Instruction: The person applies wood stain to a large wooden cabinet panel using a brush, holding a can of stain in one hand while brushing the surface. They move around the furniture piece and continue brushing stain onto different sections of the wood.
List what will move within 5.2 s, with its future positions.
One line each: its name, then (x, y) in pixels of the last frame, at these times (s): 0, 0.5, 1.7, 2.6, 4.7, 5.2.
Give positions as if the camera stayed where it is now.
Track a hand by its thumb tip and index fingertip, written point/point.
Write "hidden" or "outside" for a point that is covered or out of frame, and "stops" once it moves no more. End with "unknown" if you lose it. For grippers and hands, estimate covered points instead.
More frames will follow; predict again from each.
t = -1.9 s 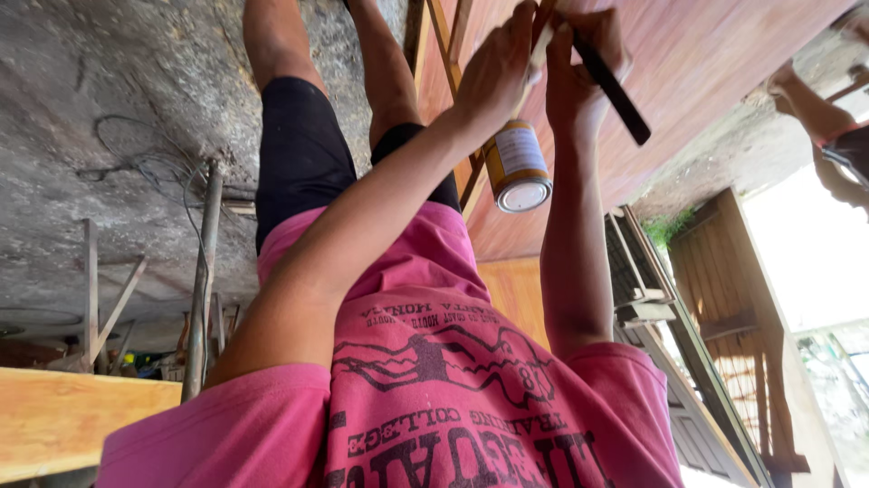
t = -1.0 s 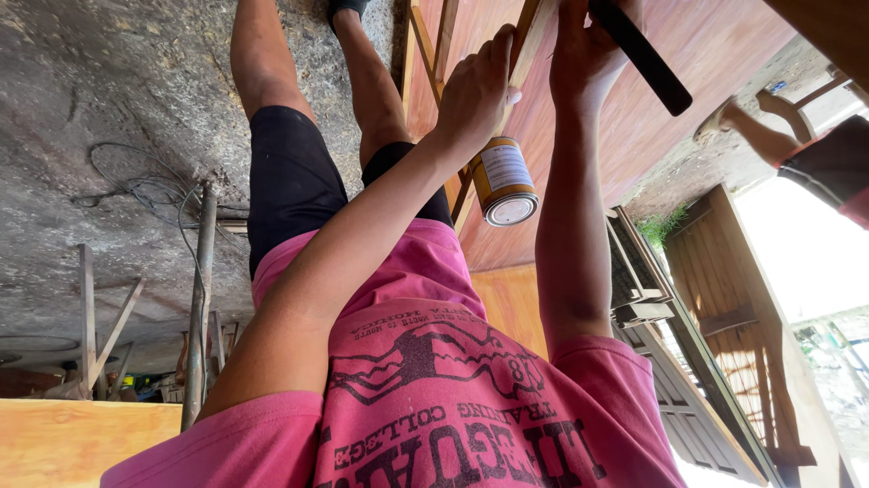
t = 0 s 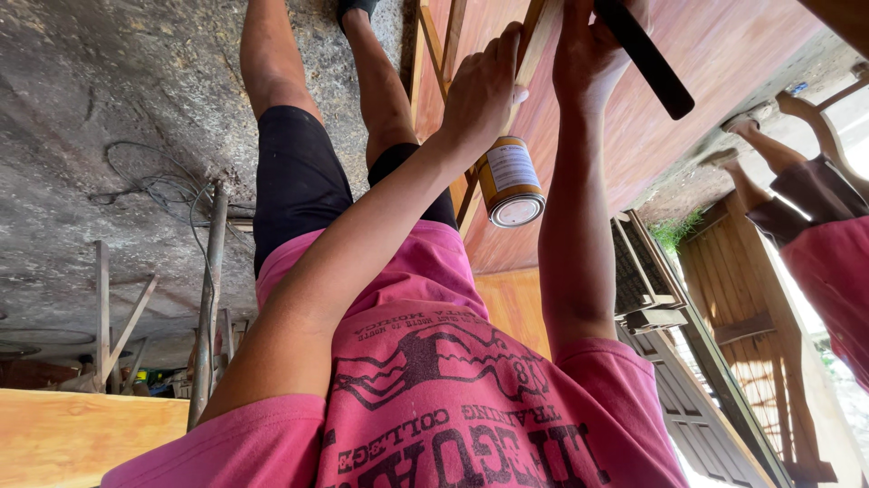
long flat dark-handled tool: (638, 49) (630, 48) (640, 104) (644, 95) (634, 101) (635, 99)
left hand: (524, 90)/(516, 27) (523, 89)/(516, 27) (519, 56)/(513, 33) (479, 25)/(471, 27) unknown
right hand: outside/(590, 8) outside/(590, 26) (608, 55)/(609, 47) (624, 53)/(623, 40) (618, 62)/(606, 36) (618, 60)/(605, 36)

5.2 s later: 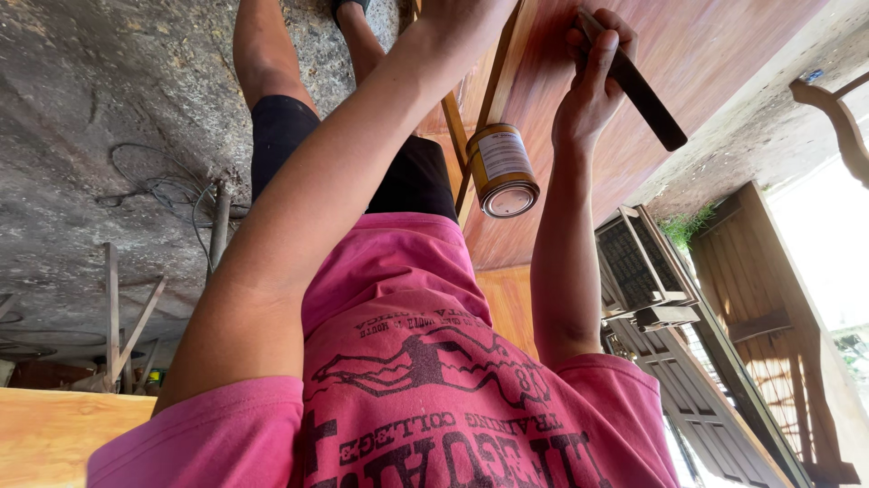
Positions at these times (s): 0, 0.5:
long flat dark-handled tool: (633, 81) (643, 59)
right hand: (614, 41)/(600, 16) outside

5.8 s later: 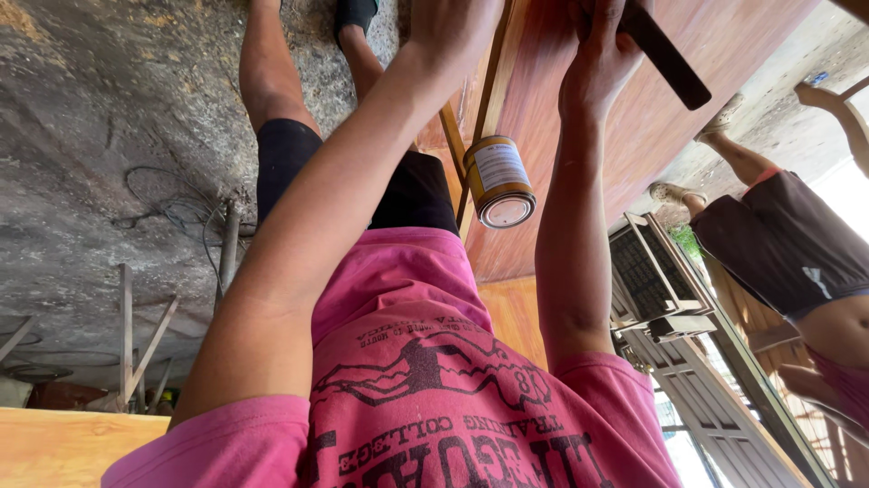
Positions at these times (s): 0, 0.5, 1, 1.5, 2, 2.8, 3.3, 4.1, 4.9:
long flat dark-handled tool: (656, 45) (656, 46) (665, 57) (643, 239) (604, 120) (593, 81) (599, 73) (592, 77) (585, 116)
yellow tin can of wood stain: (498, 182) (498, 182) (498, 182) (540, 187) stops
right hand: outside outside/(602, 13) (620, 8)/(612, 25) (596, 189)/(604, 171) (555, 82)/(564, 68) (541, 32)/(542, 34) (545, 27)/(547, 39) (531, 32)/(541, 68) (537, 68)/(538, 63)

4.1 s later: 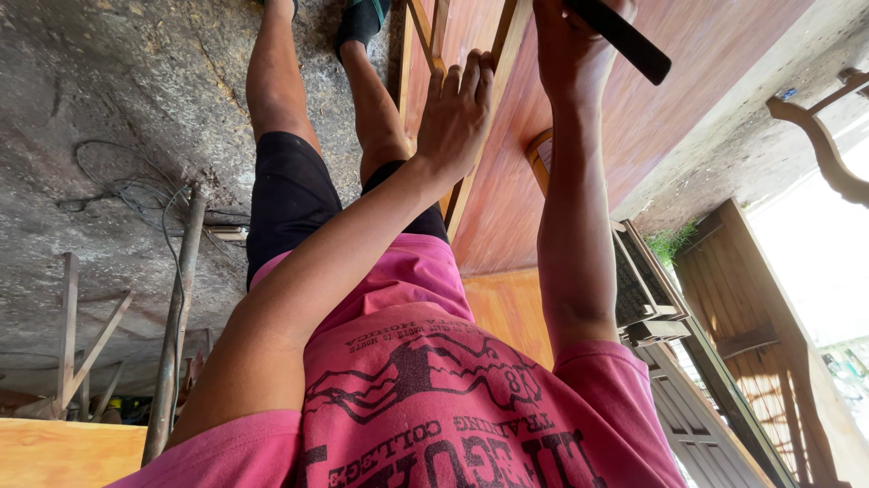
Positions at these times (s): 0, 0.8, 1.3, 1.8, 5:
long flat dark-handled tool: (612, 30) (604, 73) (604, 77) (613, 55) (602, 91)
right hand: outside/(557, 20) (554, 14)/(556, 9) (560, 19)/(561, 16) (551, 0)/(555, 12) (567, 29)/(568, 18)

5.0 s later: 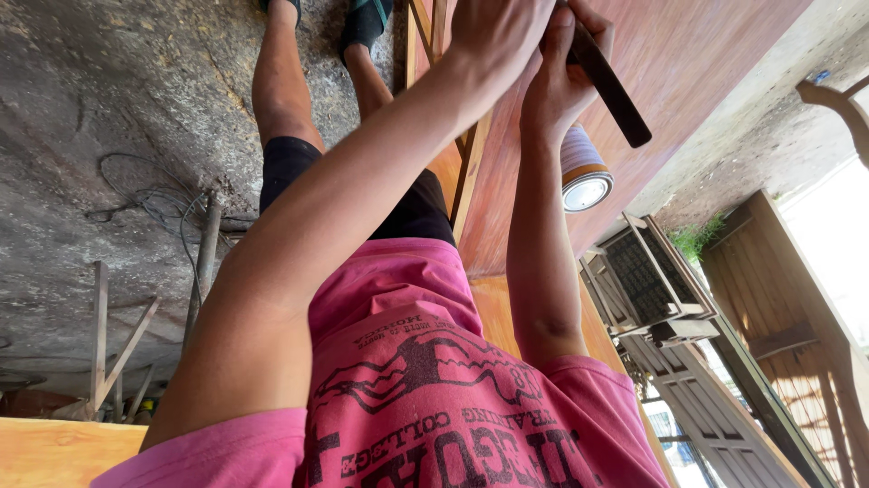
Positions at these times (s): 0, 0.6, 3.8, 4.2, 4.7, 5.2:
long flat dark-handled tool: (606, 81) (610, 21) (603, 45) (596, 24) (629, 13) outside
right hand: (566, 19)/(567, 8) outside outside outside/(543, 1) outside outside

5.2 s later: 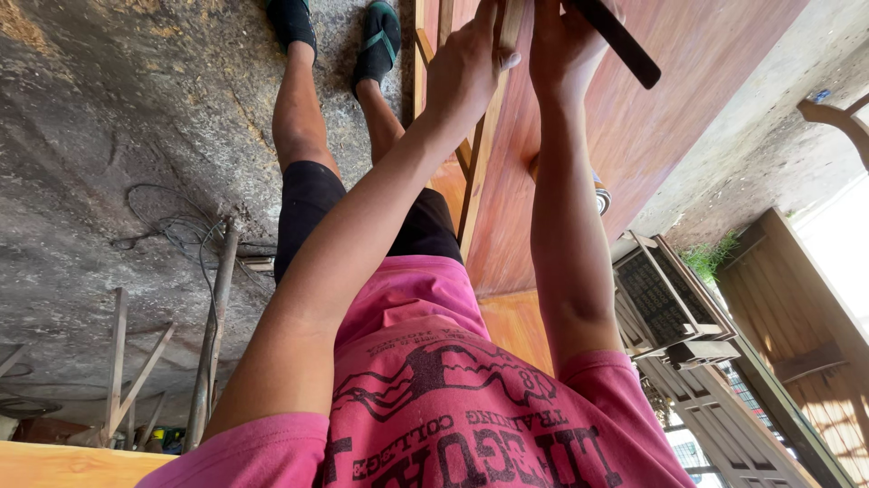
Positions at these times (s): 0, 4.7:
long flat dark-handled tool: (611, 31) outside
left hand: (514, 46)/outside (485, 94)/(490, 34)
right hand: outside/(561, 13) outside

